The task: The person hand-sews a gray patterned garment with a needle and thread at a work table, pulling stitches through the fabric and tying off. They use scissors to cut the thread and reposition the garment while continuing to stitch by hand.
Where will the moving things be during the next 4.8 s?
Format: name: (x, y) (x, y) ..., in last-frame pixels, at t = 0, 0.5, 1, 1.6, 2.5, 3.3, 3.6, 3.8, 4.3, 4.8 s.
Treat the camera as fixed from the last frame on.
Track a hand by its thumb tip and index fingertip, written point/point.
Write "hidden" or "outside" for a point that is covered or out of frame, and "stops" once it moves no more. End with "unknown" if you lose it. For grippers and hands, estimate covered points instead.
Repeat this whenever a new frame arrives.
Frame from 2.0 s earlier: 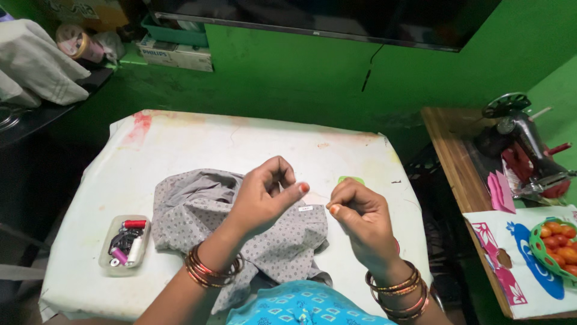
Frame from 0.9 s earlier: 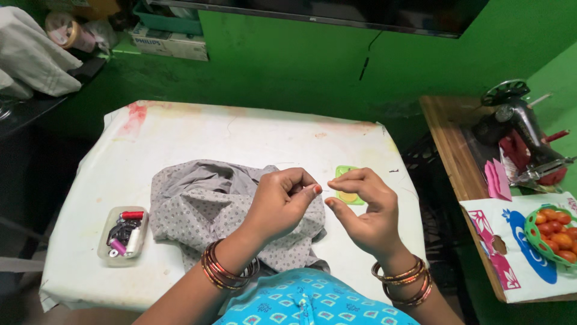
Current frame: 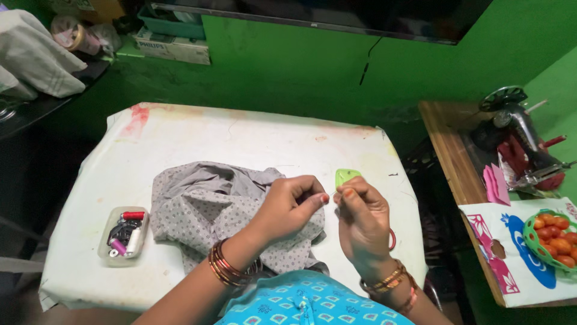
sewing needle with thread: (331, 197) (319, 203) (313, 195) (323, 196) (318, 208) (321, 205) (314, 203) (312, 205) (319, 203) (311, 210)
left hand: (326, 197)/(322, 201) (314, 194)/(310, 200) (308, 194)/(308, 200) (321, 202)/(317, 210) (314, 200)/(310, 208) (319, 194)/(316, 201) (308, 185)/(305, 193) (304, 189)/(302, 196) (318, 201)/(315, 209) (315, 215)/(310, 220)
right hand: (347, 194)/(341, 196) (326, 215)/(324, 219) (318, 196)/(317, 196) (330, 193)/(326, 193) (320, 218)/(328, 220) (320, 215)/(336, 221) (320, 220)/(334, 223) (320, 217)/(327, 214) (317, 206)/(323, 212) (304, 207)/(318, 214)

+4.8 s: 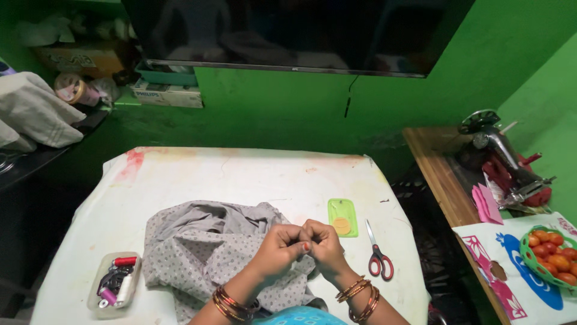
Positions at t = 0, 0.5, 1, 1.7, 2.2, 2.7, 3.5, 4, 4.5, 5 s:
gray patterned garment: (227, 253) (227, 253) (227, 253) (227, 253) (227, 253) (227, 253) (227, 253) (227, 253) (227, 253) (236, 220)
sewing needle with thread: (306, 242) (308, 231) (286, 208) (245, 195) (309, 227) (304, 226) (394, 200) (344, 214) (346, 216) (333, 221)
left hand: (309, 247)/(305, 252) (255, 231)/(255, 233) (217, 189)/(220, 191) (245, 195)/(252, 201) (294, 221)/(295, 225) (302, 225)/(302, 227) (253, 244)/(256, 243) (236, 257)/(238, 257) (232, 257)/(234, 255) (269, 252)/(270, 242)
right hand: (298, 239)/(313, 245) (372, 233)/(371, 232) (383, 238)/(383, 238) (346, 269)/(341, 261) (339, 235)/(334, 227) (307, 234)/(310, 228) (397, 204)/(396, 199) (345, 212)/(345, 212) (346, 216)/(345, 218) (335, 223)/(333, 221)

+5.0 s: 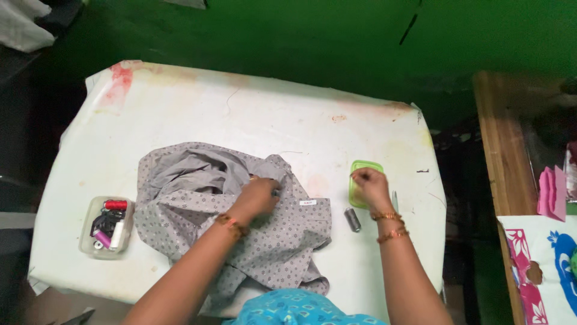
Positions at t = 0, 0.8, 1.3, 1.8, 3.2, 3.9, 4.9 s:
gray patterned garment: (227, 209) (215, 222) (212, 250) (212, 252) (212, 258) (214, 259) (216, 253)
sewing needle with thread: (352, 175) (319, 216) (331, 237) (323, 239) (318, 229) (338, 221) (323, 221)
left hand: (277, 201)/(279, 190) (294, 218)/(291, 216) (307, 237)/(314, 230) (311, 233)/(320, 234) (312, 230)/(313, 228) stops
right hand: (355, 177)/(352, 175) (323, 222)/(321, 219) (334, 241)/(332, 238) (331, 245)/(328, 242) (325, 237)/(323, 231) (346, 222)/(344, 217) (320, 234)/(323, 234)

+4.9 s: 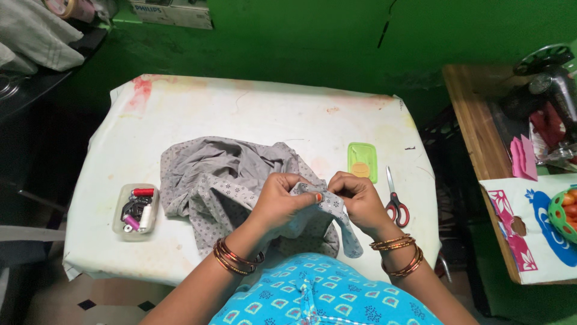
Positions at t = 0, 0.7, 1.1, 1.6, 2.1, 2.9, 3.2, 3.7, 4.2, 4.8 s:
sewing needle with thread: (328, 189) (326, 189) (325, 189) (323, 187) (324, 187) (333, 188) (328, 191) (328, 187) (326, 184) (317, 185)
left hand: (318, 198)/(318, 195) (318, 198)/(316, 198) (318, 198)/(317, 196) (318, 198)/(317, 196) (317, 197)/(316, 195) (315, 198)/(314, 195) (317, 196)/(319, 194) (316, 190)/(317, 179) (319, 194)/(322, 185) (312, 187)/(314, 186)
right hand: (327, 200)/(329, 200) (322, 203)/(325, 202) (322, 204)/(325, 203) (322, 205)/(324, 205) (321, 203)/(326, 204) (338, 190)/(338, 188) (333, 195)/(330, 192) (334, 192)/(332, 189) (332, 187)/(330, 184) (351, 192)/(350, 191)

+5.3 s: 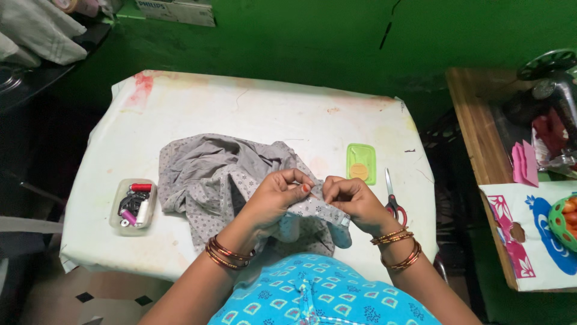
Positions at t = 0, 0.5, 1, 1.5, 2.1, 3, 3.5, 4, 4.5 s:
sewing needle with thread: (321, 189) (319, 190) (318, 195) (321, 193) (320, 187) (322, 187) (396, 209) (354, 186) (321, 179)
left hand: (310, 188)/(311, 187) (310, 189)/(312, 186) (313, 189)/(314, 185) (314, 188)/(317, 187) (313, 188)/(315, 186) (309, 183)/(311, 181) (279, 167)/(278, 167) (289, 172)/(291, 169) (312, 184)/(316, 174)
right hand: (327, 208)/(329, 207) (327, 212)/(328, 211) (325, 218)/(322, 214) (325, 214)/(325, 212) (321, 205)/(329, 199) (330, 201)/(327, 198) (448, 223)/(443, 225) (366, 191)/(364, 187) (326, 186)/(324, 183)

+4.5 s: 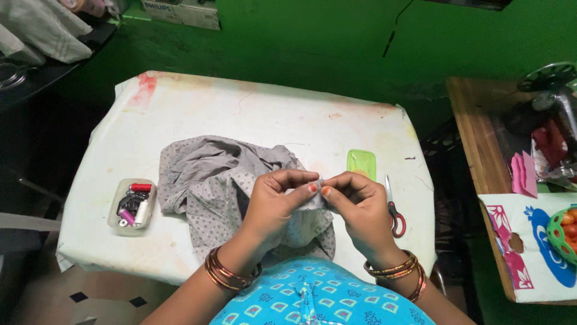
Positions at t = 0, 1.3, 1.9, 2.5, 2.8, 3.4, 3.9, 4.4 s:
sewing needle with thread: (322, 184) (324, 189) (326, 188) (342, 187) (424, 201) (448, 177) (461, 165) (471, 156)
left hand: (313, 189)/(316, 180) (313, 189)/(317, 188) (314, 191)/(319, 192) (310, 188)/(312, 187) (299, 187)/(299, 186) (302, 197)/(307, 194) (301, 197)/(309, 197) (310, 202)/(312, 198)
right hand: (327, 192)/(324, 189) (330, 194)/(329, 190) (328, 195)/(327, 186) (355, 187)/(350, 186) (487, 214)/(483, 208) (545, 181)/(535, 191) (552, 168)/(542, 173) (557, 153)/(544, 158)

